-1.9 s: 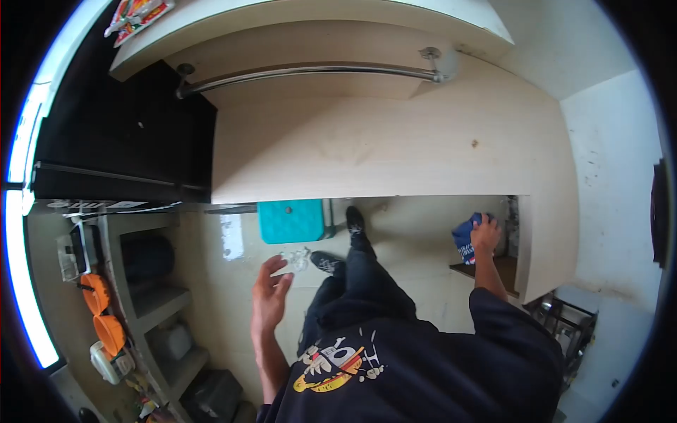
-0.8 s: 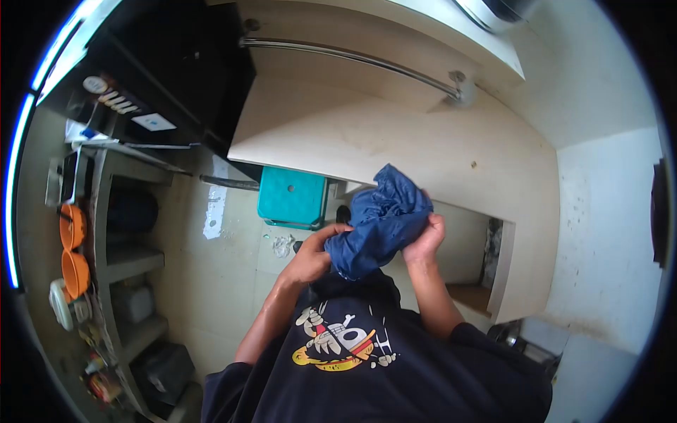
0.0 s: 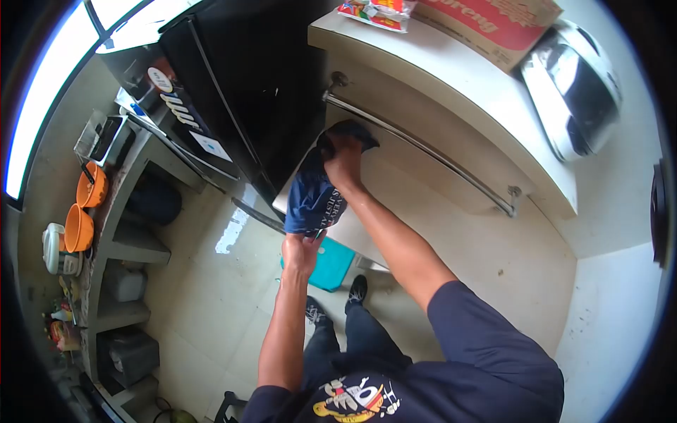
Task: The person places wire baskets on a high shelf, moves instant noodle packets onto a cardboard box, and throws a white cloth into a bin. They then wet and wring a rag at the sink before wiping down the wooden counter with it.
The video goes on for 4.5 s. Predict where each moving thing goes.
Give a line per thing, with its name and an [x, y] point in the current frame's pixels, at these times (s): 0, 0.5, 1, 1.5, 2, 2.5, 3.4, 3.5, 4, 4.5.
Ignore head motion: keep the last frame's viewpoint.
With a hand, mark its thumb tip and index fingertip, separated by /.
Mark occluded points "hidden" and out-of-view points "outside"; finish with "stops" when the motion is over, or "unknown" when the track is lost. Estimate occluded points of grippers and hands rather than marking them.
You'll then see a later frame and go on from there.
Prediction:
navy blue printed rag: [323, 182] [325, 172] [422, 228] [359, 191] [363, 187] [473, 303] [505, 300] [495, 288] [476, 270] [501, 240]
left hand: [297, 224]/[302, 212] [337, 202]/[321, 181] [415, 256]/[414, 236] [342, 236]/[343, 221] [374, 227]/[365, 206] [441, 322]/[449, 319] [484, 327]/[495, 318] [472, 319]/[480, 309] [464, 302]/[463, 280] [491, 261]/[492, 238]
right hand: [326, 153]/[329, 136] [319, 166]/[320, 142] [424, 222]/[435, 206] [358, 199]/[357, 182] [366, 188]/[360, 172] [465, 314]/[474, 304] [507, 293]/[515, 278] [488, 291]/[497, 275] [467, 269]/[468, 254] [501, 229]/[505, 220]

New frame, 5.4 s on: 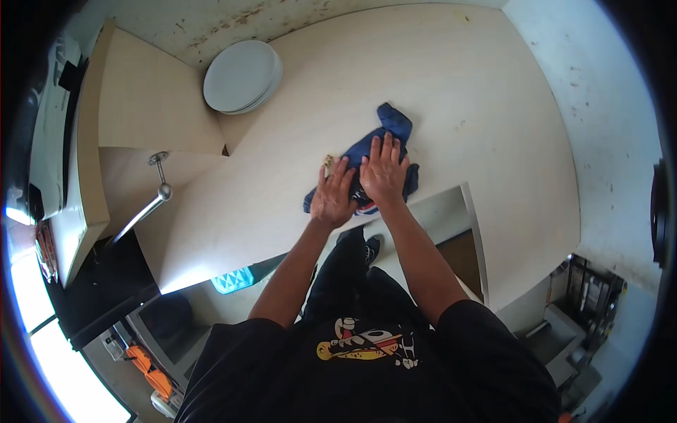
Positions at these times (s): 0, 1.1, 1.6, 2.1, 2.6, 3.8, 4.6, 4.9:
navy blue printed rag: [367, 167] [337, 244] [381, 233] [452, 326] [421, 306] [317, 88] [386, 27] [409, 40]
left hand: [352, 200]/[352, 169] [297, 270]/[303, 252] [367, 253]/[372, 238] [436, 307]/[450, 303] [415, 294]/[425, 292] [342, 106]/[306, 89] [391, 36]/[378, 14] [403, 47]/[405, 27]
right hand: [368, 159]/[380, 140] [336, 233]/[331, 225] [393, 247]/[394, 231] [482, 325]/[487, 317] [424, 314]/[436, 279] [306, 93]/[298, 80] [379, 18]/[379, 9] [408, 30]/[414, 20]

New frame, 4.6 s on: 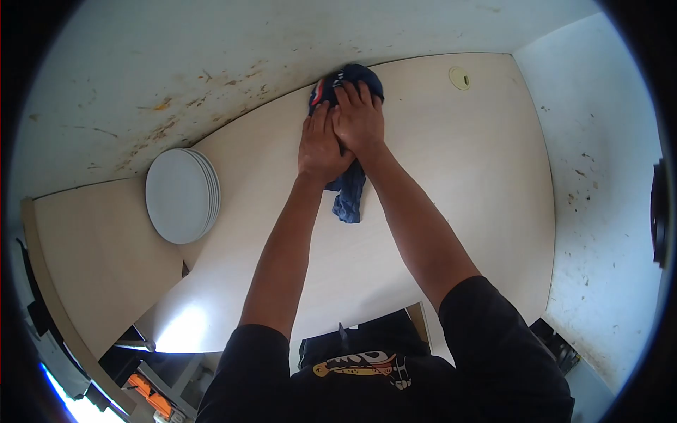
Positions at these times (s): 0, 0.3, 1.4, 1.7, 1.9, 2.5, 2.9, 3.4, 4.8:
navy blue printed rag: [346, 127] [376, 149] [351, 89] [362, 111] [382, 156] [409, 325] [436, 375] [415, 397] [286, 121]
left hand: [350, 144]/[335, 108] [366, 161]/[372, 127] [342, 93]/[352, 72] [353, 123]/[365, 95] [376, 169]/[389, 143] [403, 330]/[420, 319] [412, 370]/[425, 366] [394, 382]/[406, 376] [299, 134]/[285, 109]
right hand: [337, 107]/[340, 89] [377, 129]/[388, 111] [391, 73]/[375, 60] [402, 90]/[387, 80] [426, 141]/[413, 128] [447, 323]/[446, 312] [448, 382]/[452, 377] [435, 410]/[438, 405] [331, 110]/[323, 85]

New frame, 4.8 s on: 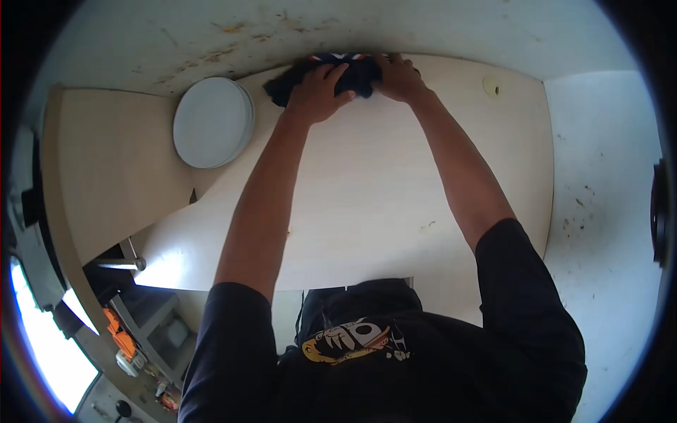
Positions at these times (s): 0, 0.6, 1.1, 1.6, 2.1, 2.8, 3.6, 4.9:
navy blue printed rag: [336, 77] [351, 135] [342, 243] [333, 293] [353, 273] [400, 193] [348, 319] [498, 107]
left hand: [348, 90]/[339, 66] [348, 155]/[346, 144] [338, 265]/[338, 253] [336, 312]/[345, 301] [359, 294]/[368, 270] [405, 221]/[422, 190] [337, 331]/[346, 319] [502, 124]/[510, 106]
right hand: [378, 79]/[376, 56] [380, 147]/[376, 122] [370, 255]/[369, 237] [365, 295]/[364, 283] [380, 279]/[390, 264] [432, 196]/[440, 175] [369, 315]/[365, 307] [518, 94]/[523, 88]

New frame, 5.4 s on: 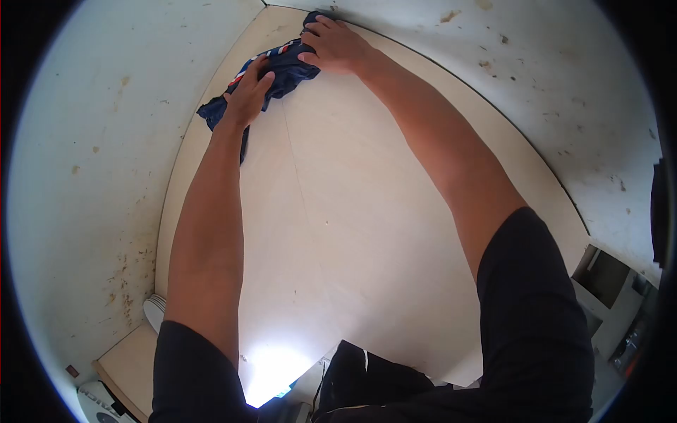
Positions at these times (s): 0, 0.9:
navy blue printed rag: [270, 76] [333, 294]
left hand: [273, 80]/[265, 61] [345, 307]/[335, 287]
right hand: [298, 54]/[302, 37] [368, 297]/[378, 280]

